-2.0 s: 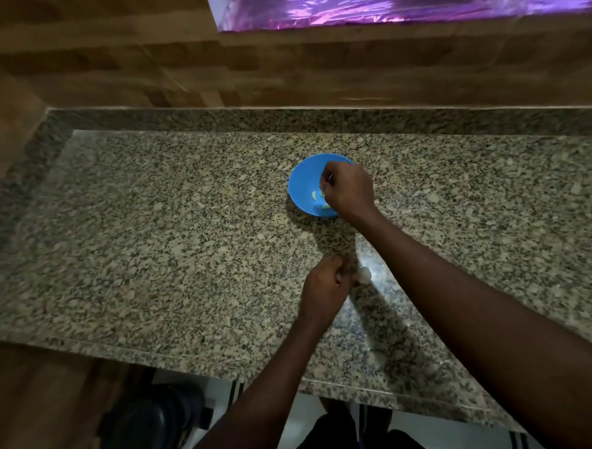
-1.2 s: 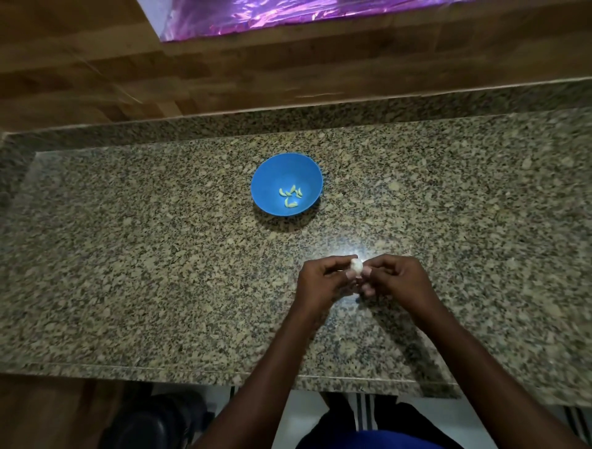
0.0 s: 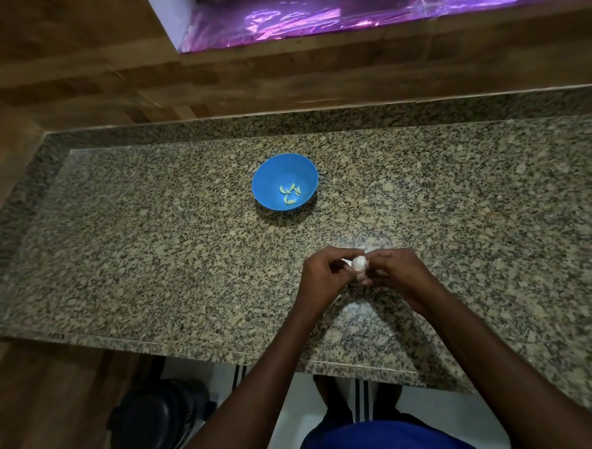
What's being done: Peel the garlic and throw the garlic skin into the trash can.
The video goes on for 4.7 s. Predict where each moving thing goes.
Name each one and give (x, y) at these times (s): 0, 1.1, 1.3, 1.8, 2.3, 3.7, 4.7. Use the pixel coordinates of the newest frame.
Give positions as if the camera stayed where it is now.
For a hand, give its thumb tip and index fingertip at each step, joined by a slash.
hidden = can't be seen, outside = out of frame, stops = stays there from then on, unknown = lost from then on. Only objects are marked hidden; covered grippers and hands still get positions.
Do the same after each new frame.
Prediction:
white garlic bulb: (360, 264) (332, 255) stops
left hand: (361, 277)/(358, 253) (343, 278)/(346, 266) (345, 290)/(349, 274) (347, 281)/(351, 275) (337, 295)/(338, 277) (357, 284)/(359, 283) (364, 288)/(364, 288)
right hand: (366, 268)/(359, 267) (371, 280)/(373, 278) (373, 286)/(375, 284) (367, 286)/(372, 284) (368, 281)/(378, 288) (374, 285)/(370, 299) (367, 286)/(372, 303)

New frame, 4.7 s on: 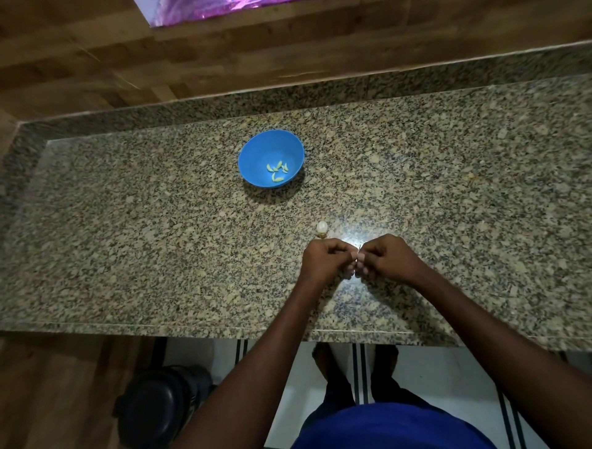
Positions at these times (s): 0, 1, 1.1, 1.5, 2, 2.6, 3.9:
right hand: (357, 254)/(363, 269) (361, 255)/(358, 261) (361, 255)/(359, 255) (363, 255)/(359, 260) (364, 260)/(366, 260) (366, 256)/(368, 261) (374, 260)/(373, 267)

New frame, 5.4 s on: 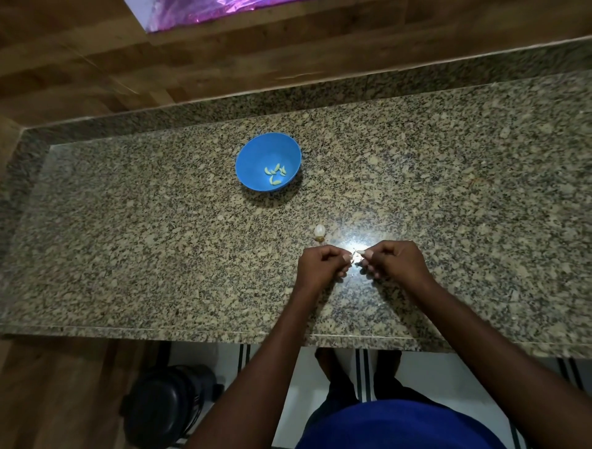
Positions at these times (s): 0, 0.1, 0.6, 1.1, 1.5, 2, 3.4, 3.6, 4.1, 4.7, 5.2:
small garlic clove: (362, 254) (361, 254) (361, 258) (358, 241) hidden hidden hidden hidden hidden hidden hidden
papery garlic skin: (351, 257) (349, 259) (345, 264) (354, 263) (361, 262) hidden outside outside outside hidden hidden
left hand: (347, 258)/(348, 259) (349, 259)/(349, 261) (341, 263)/(339, 263) (349, 268)/(343, 253) (349, 265)/(350, 266) (353, 274)/(359, 278) outside outside outside (162, 412)/(164, 413) (123, 426)/(126, 420)
right hand: (367, 253)/(367, 260) (367, 255)/(367, 260) (368, 259)/(366, 262) (378, 244)/(371, 243) (371, 270)/(375, 272) (398, 283)/(395, 283) outside outside (114, 430)/(109, 432) (166, 395)/(168, 390) (135, 404)/(138, 409)

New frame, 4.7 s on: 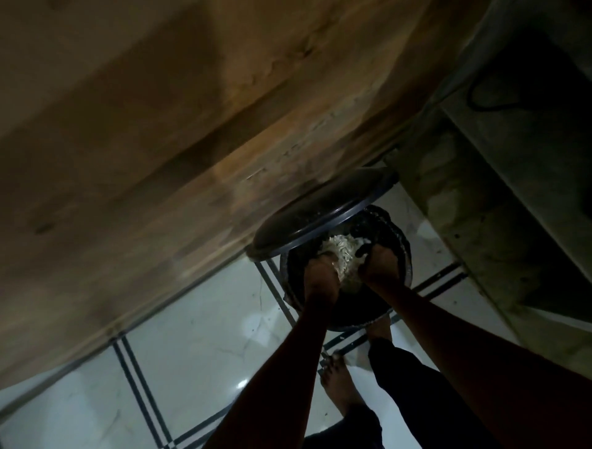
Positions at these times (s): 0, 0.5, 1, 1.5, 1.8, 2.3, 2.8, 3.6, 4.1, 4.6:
left hand: (342, 274)/(335, 273) (370, 282)/(373, 275) unknown
right hand: (366, 262)/(367, 256) (399, 262)/(394, 276) unknown

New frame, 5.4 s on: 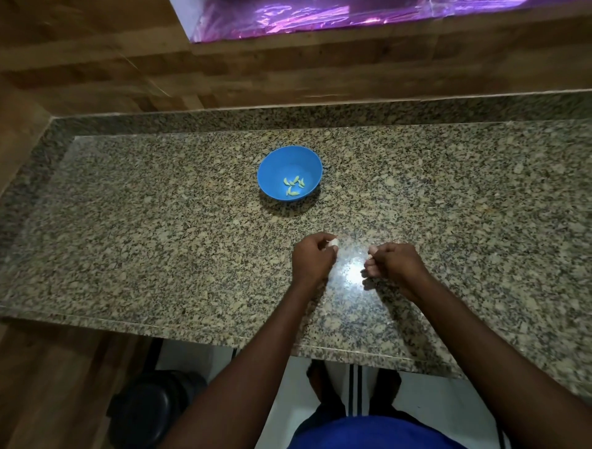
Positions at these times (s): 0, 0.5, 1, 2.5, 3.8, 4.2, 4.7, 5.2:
small garlic clove: (372, 251) (371, 267) hidden (372, 268) (372, 265) (373, 266) (377, 264) (370, 266)
left hand: (334, 246)/(334, 238) (338, 269)/(341, 259) (342, 281)/(335, 255) (369, 270)/(366, 274) (365, 269)/(367, 267) (366, 266)/(366, 270) (371, 264)/(372, 268) (364, 264)/(362, 272)
right hand: (370, 253)/(372, 259) (371, 270)/(372, 271) (365, 275)/(370, 278) (376, 266)/(387, 280) (378, 265)/(375, 276) (379, 267)/(373, 278) (386, 271)/(388, 275) (376, 263)/(377, 280)

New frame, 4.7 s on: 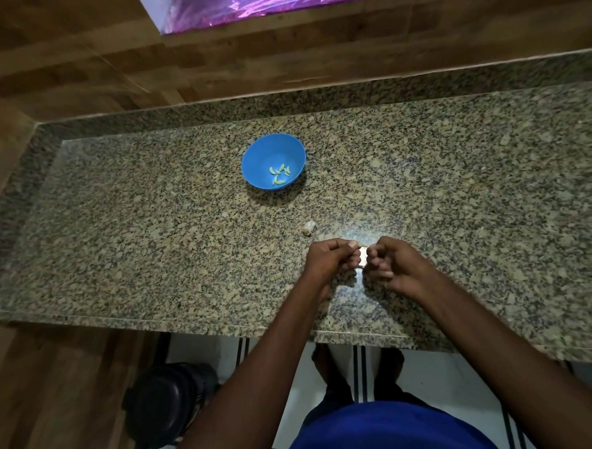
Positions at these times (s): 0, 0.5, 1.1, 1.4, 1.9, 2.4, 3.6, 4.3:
left hand: (356, 246)/(357, 250) (350, 247)/(349, 254) (352, 248)/(353, 253) (351, 250)/(349, 254) (338, 256)/(344, 261) (350, 253)/(351, 252) (354, 244)/(354, 250) (356, 249)/(357, 252)
right hand: (371, 252)/(372, 256) (362, 245)/(363, 262) (365, 252)/(364, 259) (367, 245)/(362, 258) (366, 249)/(363, 266) (362, 253)/(362, 269) (364, 247)/(367, 251) (369, 258)/(366, 258)

